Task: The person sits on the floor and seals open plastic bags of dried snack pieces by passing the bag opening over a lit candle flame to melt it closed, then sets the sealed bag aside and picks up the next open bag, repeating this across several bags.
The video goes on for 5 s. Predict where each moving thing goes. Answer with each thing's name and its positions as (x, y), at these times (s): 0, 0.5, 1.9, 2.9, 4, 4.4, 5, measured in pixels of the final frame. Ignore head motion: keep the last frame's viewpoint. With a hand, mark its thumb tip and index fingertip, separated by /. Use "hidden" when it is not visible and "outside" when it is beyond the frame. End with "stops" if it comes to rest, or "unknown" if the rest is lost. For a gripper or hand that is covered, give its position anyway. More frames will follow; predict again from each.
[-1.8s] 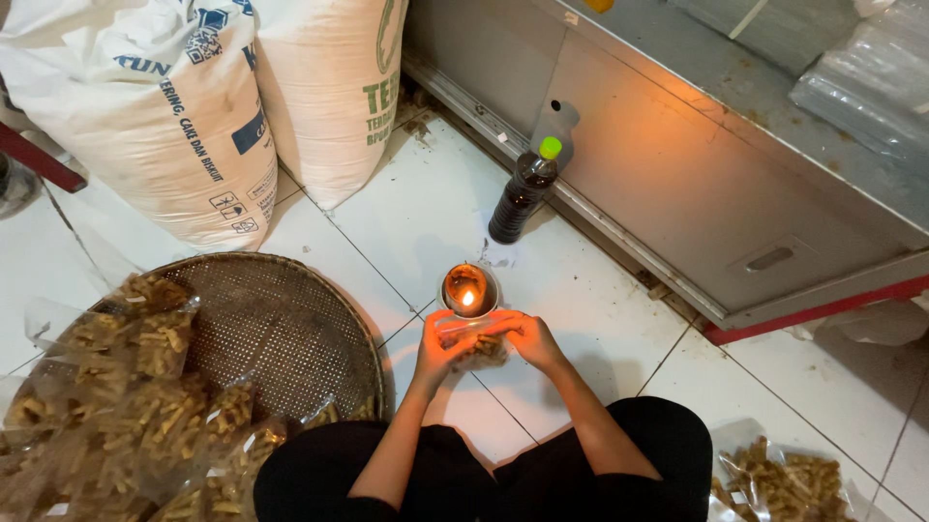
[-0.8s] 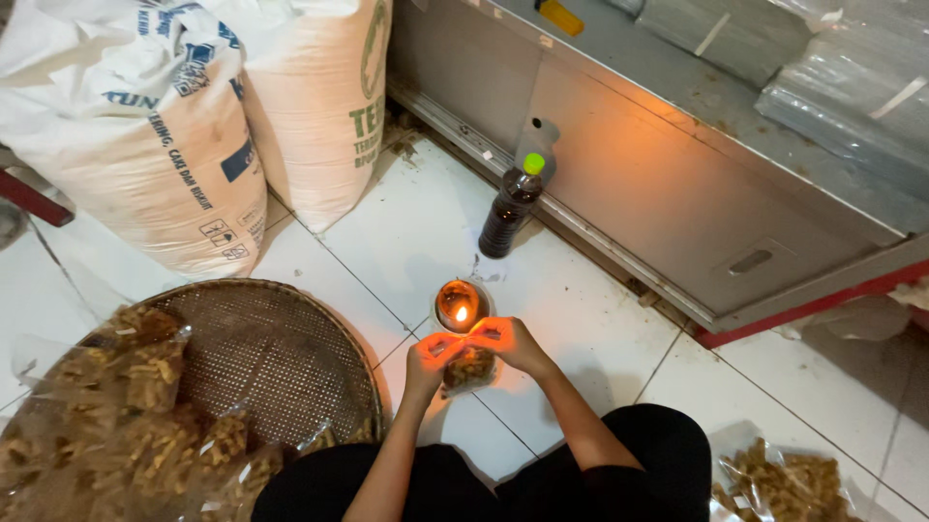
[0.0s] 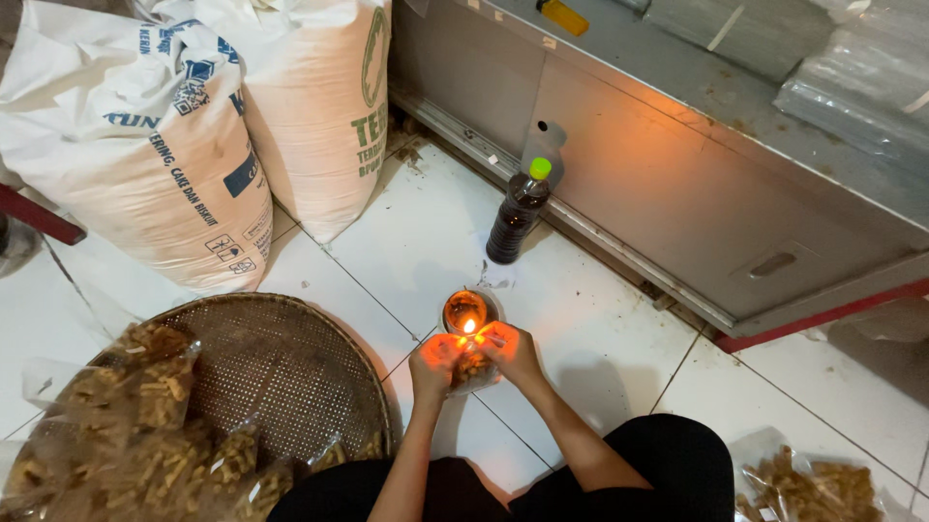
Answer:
left hand: (462, 339)/(460, 336) (463, 340)/(464, 335) (454, 347)/(455, 345) (449, 360)/(454, 358) (439, 365)/(444, 366) (438, 366)/(444, 368) (469, 368)/(472, 364)
right hand: (476, 338)/(479, 335) (481, 339)/(481, 335) (474, 335)/(480, 336) (477, 334)/(475, 334) (476, 336)/(472, 340) (475, 336)/(472, 338) (504, 374)/(510, 335)

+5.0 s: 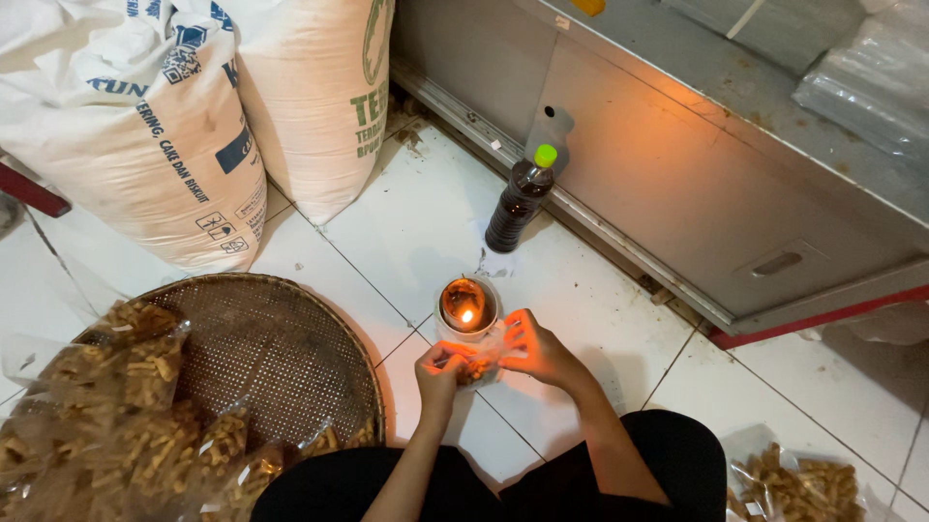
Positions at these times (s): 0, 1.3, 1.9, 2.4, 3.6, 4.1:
right hand: (498, 362)/(505, 324) (507, 370)/(518, 332) (506, 361)/(525, 334) (503, 357)/(516, 344) (517, 342)/(519, 327) (538, 332)/(536, 334)

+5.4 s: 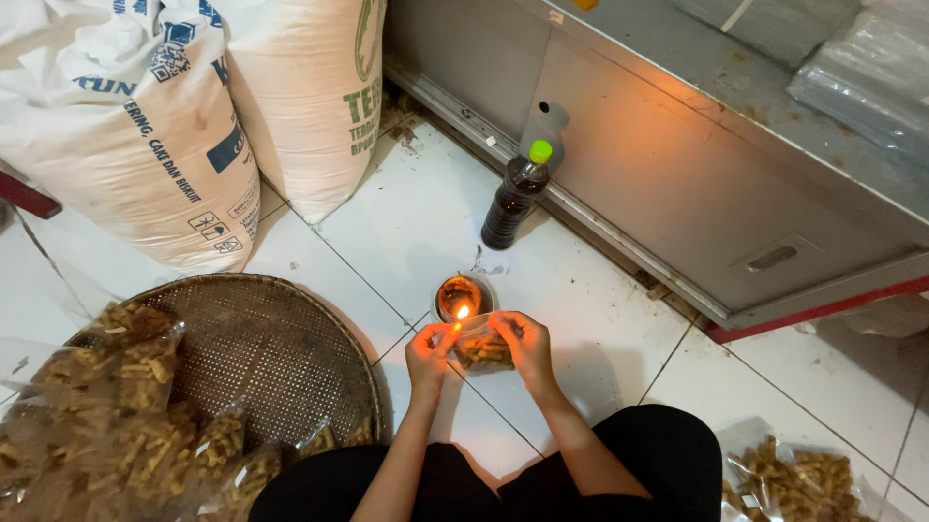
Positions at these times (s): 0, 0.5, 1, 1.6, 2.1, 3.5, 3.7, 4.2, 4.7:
clear plastic bag of snack sticks: (482, 347) (486, 347) (487, 348) (490, 346) (492, 346) (495, 347) (496, 347) (491, 348) (500, 358)
left hand: (454, 326)/(457, 327) (455, 325)/(458, 324) (458, 326)/(461, 325) (460, 325)/(463, 326) (461, 326)/(465, 326) (464, 328)/(468, 326) (464, 327)/(468, 325) (481, 339)/(482, 336) (481, 348)/(478, 344)
right hand: (497, 318)/(490, 318) (504, 312)/(496, 314) (508, 311)/(500, 314) (517, 311)/(508, 316) (522, 309)/(513, 314) (533, 313)/(526, 322) (533, 315)/(527, 324) (491, 336)/(499, 319) (531, 354)/(536, 353)

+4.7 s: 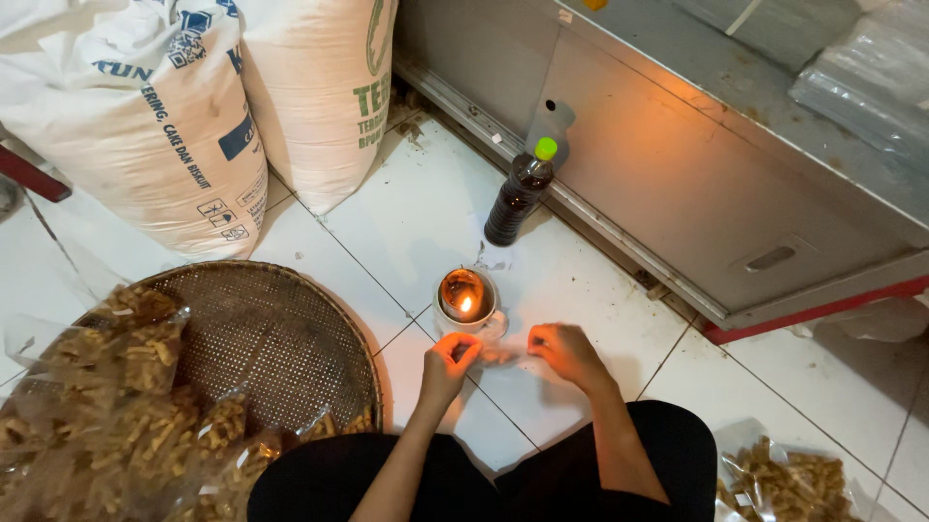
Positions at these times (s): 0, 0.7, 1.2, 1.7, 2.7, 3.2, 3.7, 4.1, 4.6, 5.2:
clear plastic bag of snack sticks: hidden (155, 436) (179, 408) (451, 377) (469, 361) (474, 369) (473, 375) (474, 388) (474, 392) (478, 415)
left hand: (480, 343)/(478, 339) (208, 408)/(169, 386) (153, 397)/(113, 380) (425, 372)/(432, 363) (485, 394)/(473, 364) (479, 390)/(475, 361) (477, 378)/(469, 352) (477, 381)/(473, 357) (478, 377)/(472, 354) (477, 378)/(469, 373)
right hand: (530, 351)/(535, 351) (906, 469)/(905, 466) (795, 394)/(815, 391) (524, 349)/(497, 327) (488, 389)/(493, 353) (486, 386)/(489, 339) (486, 377)/(487, 343) (486, 377)/(485, 351) (490, 365)/(485, 356) (484, 365)/(493, 378)

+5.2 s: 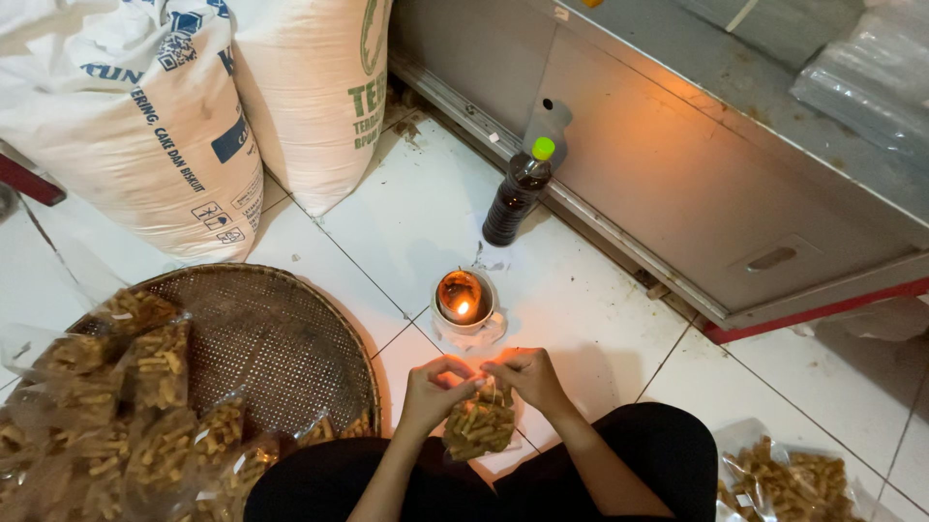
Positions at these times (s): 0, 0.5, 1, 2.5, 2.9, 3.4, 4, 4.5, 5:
clear plastic bag of snack sticks: (478, 416) (468, 362) (471, 367) (475, 371) (475, 382) (468, 366) (464, 370) (475, 360) (471, 362)
left hand: (476, 379)/(469, 374) (451, 353)/(454, 342) (448, 350)/(461, 345) (474, 335)/(475, 332) (467, 331)/(469, 334) (462, 325)/(463, 324) (464, 333)/(463, 327) (479, 360)/(475, 337) (446, 334)/(455, 334)
right hand: (484, 365)/(492, 379) (490, 346)/(482, 345) (505, 350)/(484, 346) (505, 344)/(479, 333) (475, 340)/(471, 335) (468, 325)/(469, 322) (473, 340)/(467, 330) (487, 338)/(478, 332) (490, 338)/(484, 337)

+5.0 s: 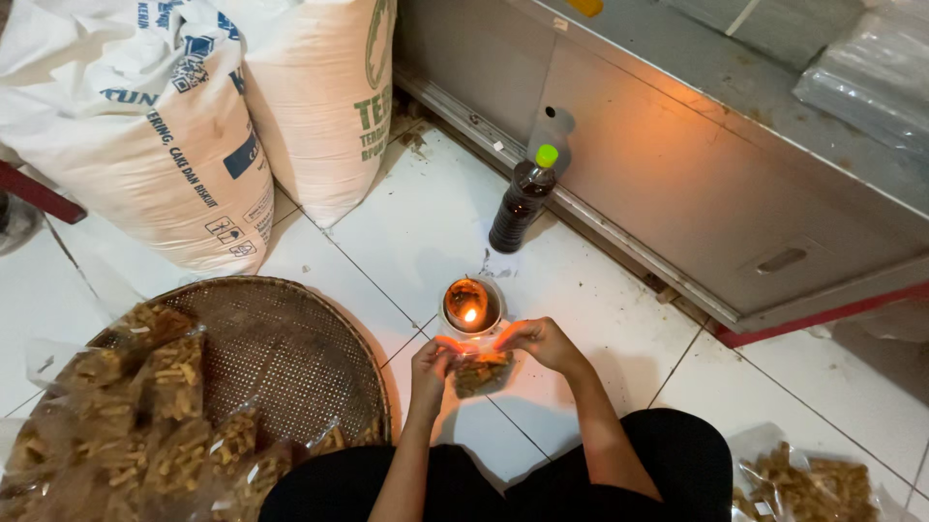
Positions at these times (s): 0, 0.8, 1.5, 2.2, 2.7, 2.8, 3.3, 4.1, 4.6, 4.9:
left hand: (455, 341)/(464, 341) (470, 343)/(471, 341) (475, 342)/(477, 340) (469, 337)/(470, 334) (463, 329)/(464, 326) (464, 330)/(466, 327) (463, 330)/(464, 327) (457, 332)/(461, 334) stops
right hand: (500, 345)/(494, 344) (496, 348)/(488, 347) (488, 344)/(482, 340) (477, 340)/(479, 335) (478, 327)/(487, 324) (479, 329)/(487, 326) (479, 328)/(491, 326) (480, 329)/(484, 329) (478, 329)/(478, 328) (478, 327)/(477, 326)

